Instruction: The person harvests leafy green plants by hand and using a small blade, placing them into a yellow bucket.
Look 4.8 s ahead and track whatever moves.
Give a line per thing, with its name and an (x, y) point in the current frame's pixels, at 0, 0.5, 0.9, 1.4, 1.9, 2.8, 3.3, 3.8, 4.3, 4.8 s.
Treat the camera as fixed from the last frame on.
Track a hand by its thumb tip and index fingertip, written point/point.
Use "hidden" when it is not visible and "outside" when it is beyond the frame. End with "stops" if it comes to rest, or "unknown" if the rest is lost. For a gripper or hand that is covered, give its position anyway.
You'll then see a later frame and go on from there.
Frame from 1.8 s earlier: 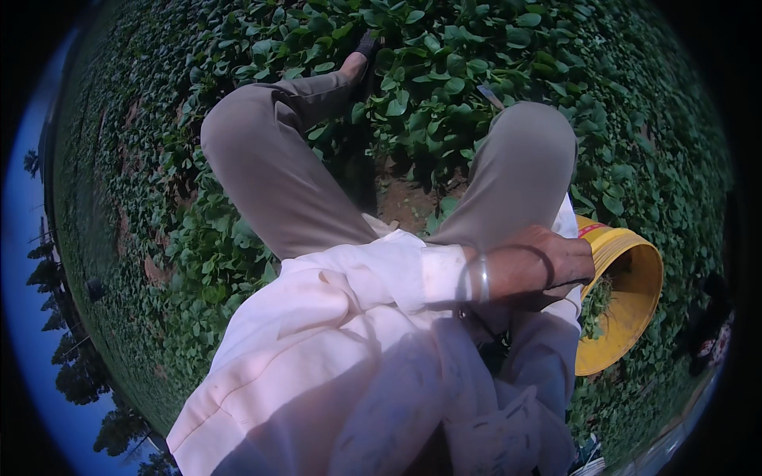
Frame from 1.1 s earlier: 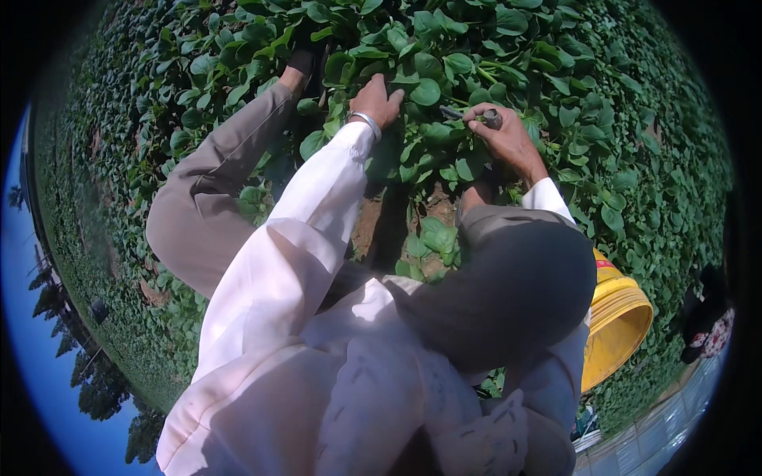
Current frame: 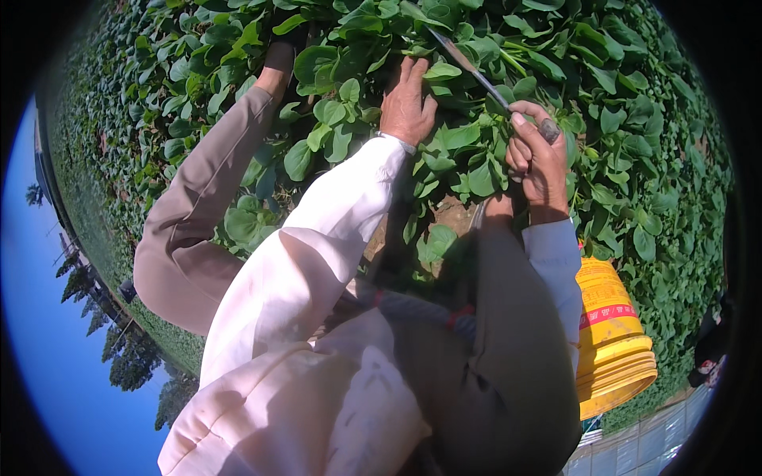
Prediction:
small metal weeding blade with wooden handle: (479, 76) (457, 90) (459, 96) (457, 97) (459, 99) (453, 132) (461, 133) (438, 153) stops
bunch of thin plucked weeds and stems: hidden hidden hidden hidden hidden hidden hidden (357, 92) (344, 92) (332, 92)
left hand: (431, 97)/(424, 62) (391, 111)/(395, 87) (387, 100)/(369, 95) (406, 127)/(408, 102) (373, 91)/(369, 87) (397, 118)/(378, 102) (395, 112)/(389, 105) (365, 104)/(357, 98) (383, 131)/(380, 132) (334, 78)/(335, 64)
right hand: (516, 116)/(509, 110) (481, 114)/(478, 110) (481, 120)/(478, 115) (478, 121)/(476, 115) (480, 122)/(479, 118) (484, 156)/(480, 147) (483, 149)/(481, 144) (470, 168)/(463, 158) stops

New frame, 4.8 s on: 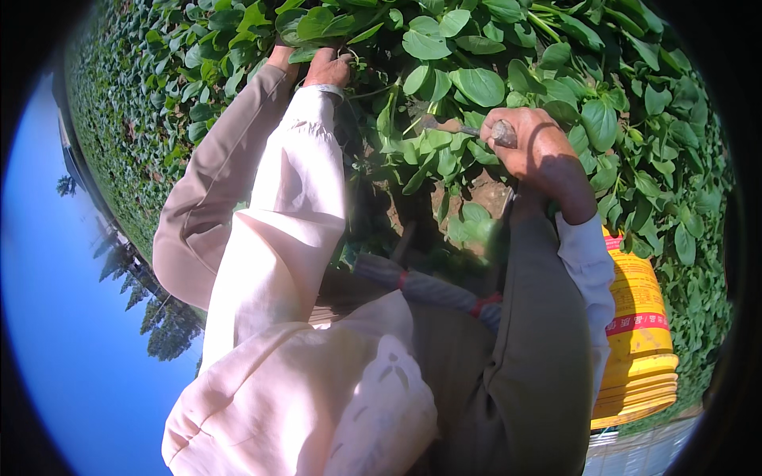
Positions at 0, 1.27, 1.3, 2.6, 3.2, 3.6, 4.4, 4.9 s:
small metal weeding blade with wooden handle: (467, 130) (433, 111) (432, 111) (448, 114) (450, 115) (447, 114) (449, 116) (455, 115)
bunch of thin plucked weeds and stems: (351, 64) (357, 83) (360, 84) (363, 89) (379, 90) (380, 92) (380, 96) (388, 99)
left hand: (352, 50)/(352, 36) (369, 94)/(364, 78) (372, 95)/(366, 79) (360, 88)/(354, 91) (370, 110)/(365, 98) (378, 112)/(368, 104) (386, 119)/(387, 111) (388, 122)/(386, 124)
right hand: (499, 140)/(492, 129) (469, 130)/(456, 114) (468, 131)/(457, 117) (486, 139)/(478, 123) (486, 138)/(478, 122) (485, 129)/(480, 121) (484, 132)/(479, 124) (489, 131)/(486, 123)

